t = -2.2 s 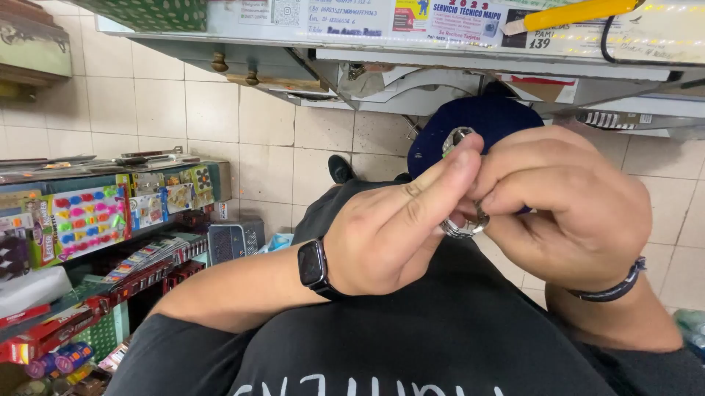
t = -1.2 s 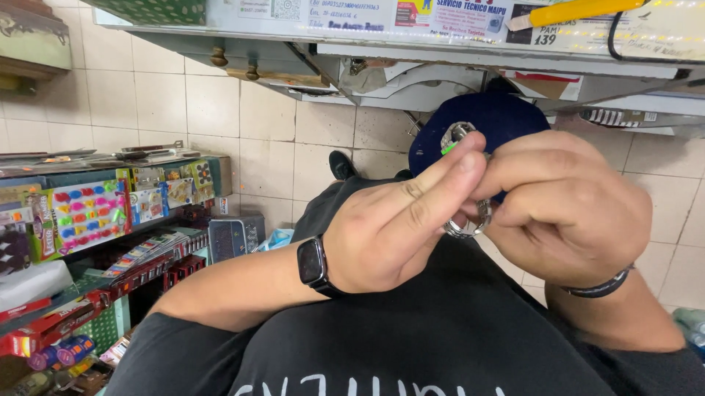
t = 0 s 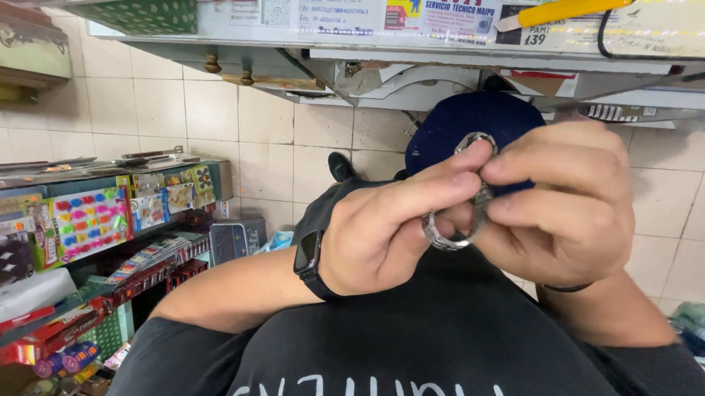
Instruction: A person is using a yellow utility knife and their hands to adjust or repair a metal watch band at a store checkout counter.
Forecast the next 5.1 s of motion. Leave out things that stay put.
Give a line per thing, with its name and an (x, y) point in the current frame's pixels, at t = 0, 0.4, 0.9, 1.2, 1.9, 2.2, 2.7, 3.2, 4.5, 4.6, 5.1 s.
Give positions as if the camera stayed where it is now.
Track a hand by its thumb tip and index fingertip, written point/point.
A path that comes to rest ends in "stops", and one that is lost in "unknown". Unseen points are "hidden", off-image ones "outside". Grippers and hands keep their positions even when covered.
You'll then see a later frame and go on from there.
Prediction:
silver metal wristwatch with green sticker: (474, 196) (454, 176) (438, 180) (443, 194) (441, 212) (441, 198) (443, 197) (437, 192) (440, 187) (442, 184) (399, 155)
left hand: (437, 220)/(463, 180) (416, 171)/(446, 138) (421, 182)/(438, 104) (428, 207)/(453, 134) (430, 213)/(467, 161) (426, 200)/(455, 149) (431, 210)/(449, 154) (422, 207)/(438, 151) (424, 202)/(438, 150) (427, 198)/(441, 145) (371, 135)/(407, 115)
right hand: (455, 218)/(504, 207) (486, 170)/(499, 135) (458, 199)/(476, 163) (442, 188)/(486, 187) (456, 215)/(471, 233) (443, 195)/(480, 220) (453, 200)/(473, 224) (439, 198)/(468, 219) (456, 204)/(460, 213) (457, 199)/(460, 210) (539, 65)/(533, 53)

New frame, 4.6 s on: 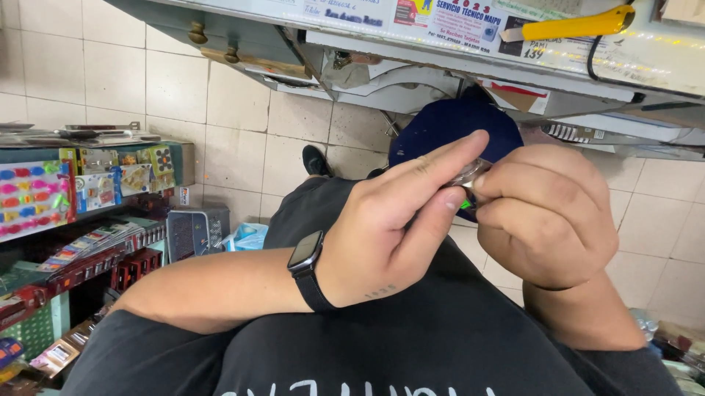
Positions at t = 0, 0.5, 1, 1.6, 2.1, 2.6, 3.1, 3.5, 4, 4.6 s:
silver metal wristwatch with green sticker: (469, 180) (420, 148) (363, 95) (338, 12) (326, 18) (343, 32) (351, 37) (348, 16) outside (302, 18)
left hand: (454, 193)/(474, 141) (396, 125)/(431, 109) (342, 56)/(381, 50) outside (271, 35)/outside (301, 57)/outside (298, 73)/outside (312, 48)/outside (298, 2)/outside outside
right hand: (484, 196)/(482, 208) (547, 76)/(542, 65) (519, 39)/(520, 19) (354, 18)/(340, 16) (332, 27)/(355, 31) (334, 25)/(355, 35) (334, 28)/(353, 47) (333, 11)/(360, 14) outside (293, 60)/(343, 57)

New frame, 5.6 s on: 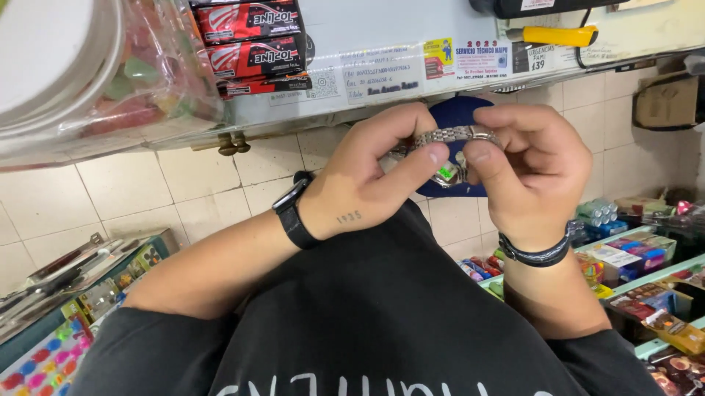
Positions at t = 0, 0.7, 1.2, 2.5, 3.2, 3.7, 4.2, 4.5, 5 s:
silver metal wristwatch with green sticker: (452, 152) (454, 155) (465, 143) (416, 60) (423, 71) (395, 65) (336, 128) (327, 139) (361, 118)
yellow utility knife: (554, 35) (554, 35) (554, 35) (558, 24) (546, 75) (495, 136) (414, 210) (419, 205) (454, 188)
left hand: (441, 147)/(417, 163) (449, 150)/(434, 161) (448, 132)/(441, 140) (426, 8)/(429, 42) (413, 36)/(431, 53) (356, 34)/(408, 54) (297, 45)/(397, 108) (289, 47)/(369, 113) (329, 48)/(364, 112)
right hand: (473, 140)/(485, 117) (465, 152)/(467, 136) (494, 132)/(490, 118) (536, 41)/(528, 28) (520, 60)/(518, 65) (489, 121)/(492, 117) (413, 179)/(415, 174) (389, 182)/(392, 180) (384, 146)/(410, 151)

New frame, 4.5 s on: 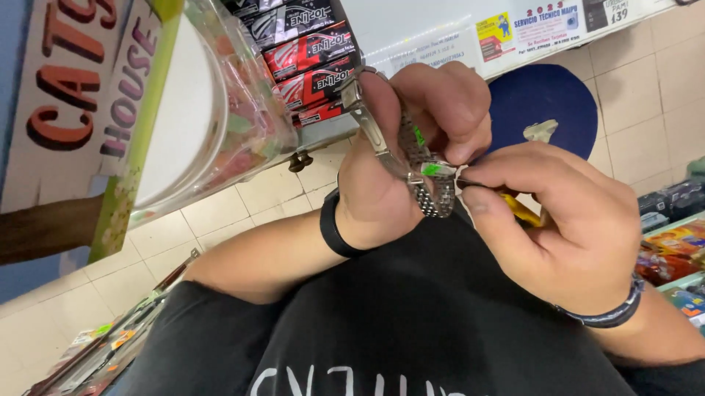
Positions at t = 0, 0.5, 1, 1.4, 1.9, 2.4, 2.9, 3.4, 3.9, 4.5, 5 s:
silver metal wristwatch with green sticker: (419, 160) (452, 135) (501, 127) (507, 130) (465, 137) (472, 174) (500, 187) (503, 199) (478, 208) (481, 199) (480, 206)
yellow utility knife: (515, 207) (555, 188) (531, 200) (546, 207) (584, 201) (606, 210) (627, 219) hidden hidden hidden hidden
left hand: (373, 81)/(459, 128) (422, 82)/(449, 125) (499, 97)/(556, 87) (488, 165)/(522, 100) (468, 148)/(487, 105) (483, 180)/(497, 141) (481, 175)/(507, 156) (477, 186)/(508, 176) (446, 181)/(491, 181) (460, 183)/(488, 168) (452, 173)/(494, 173)
right hand: (472, 182)/(475, 179) (463, 148)/(493, 149) (508, 141)/(527, 148) (513, 137)/(531, 154) (593, 178)/(590, 163) (529, 196)/(535, 165) (533, 191)/(541, 173) (527, 219)/(544, 176) (545, 200)/(531, 184) (543, 189)/(527, 176) (538, 199)/(530, 184)

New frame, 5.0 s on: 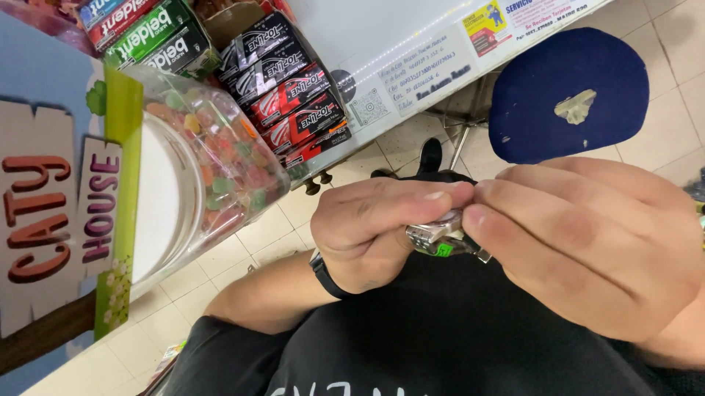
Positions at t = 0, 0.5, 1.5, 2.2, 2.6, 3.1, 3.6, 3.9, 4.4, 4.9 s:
silver metal wristwatch with green sticker: (443, 235) (448, 244) (458, 254) (464, 246) (457, 250) (462, 249) (467, 264) (459, 258) (458, 261) (468, 258)
yellow utility knife: hidden hidden hidden hidden hidden (644, 173) (617, 179) (629, 187) (632, 195) hidden
left hand: (417, 202)/(446, 205) (420, 222)/(444, 217) (425, 256)/(452, 228) (438, 242)/(463, 216) (431, 240)/(461, 217) (425, 254)/(471, 213) (430, 262)/(477, 229) (439, 235)/(468, 229) (434, 244)/(465, 232) (437, 225)/(474, 226)
right hand: (489, 229)/(477, 216) (485, 227)/(487, 219) (499, 248)/(497, 225) (522, 240)/(500, 224) (520, 265)/(496, 234) (514, 240)/(500, 228) (515, 253)/(511, 240) (514, 263)/(510, 244) (502, 261)/(505, 241) (511, 251)/(511, 231)

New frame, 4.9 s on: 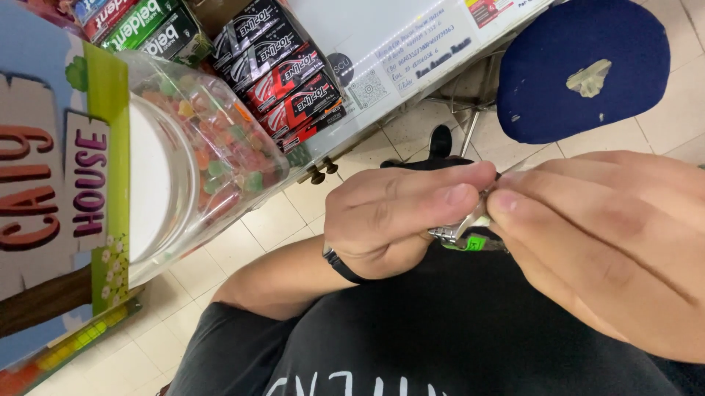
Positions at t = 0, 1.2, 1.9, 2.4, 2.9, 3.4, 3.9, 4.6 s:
silver metal wristwatch with green sticker: (465, 230) (474, 226) (492, 223) (430, 195) (405, 198) (385, 246) (363, 267) (359, 285)
yellow utility knife: hidden (667, 130) hidden hidden (593, 241) hidden hidden hidden
left hand: (433, 199)/(467, 194) (431, 194)/(485, 179) (467, 208)/(519, 173) (423, 165)/(459, 157) (379, 172)/(441, 175) (376, 242)/(428, 234) (361, 269)/(436, 279) (360, 255)/(440, 270)
right hand: (508, 218)/(504, 195) (525, 215)/(508, 202) (527, 179)/(528, 175) (519, 239)/(519, 200) (547, 235)/(538, 182) (485, 238)/(473, 210) (460, 252)/(467, 224) (458, 243)/(463, 225)

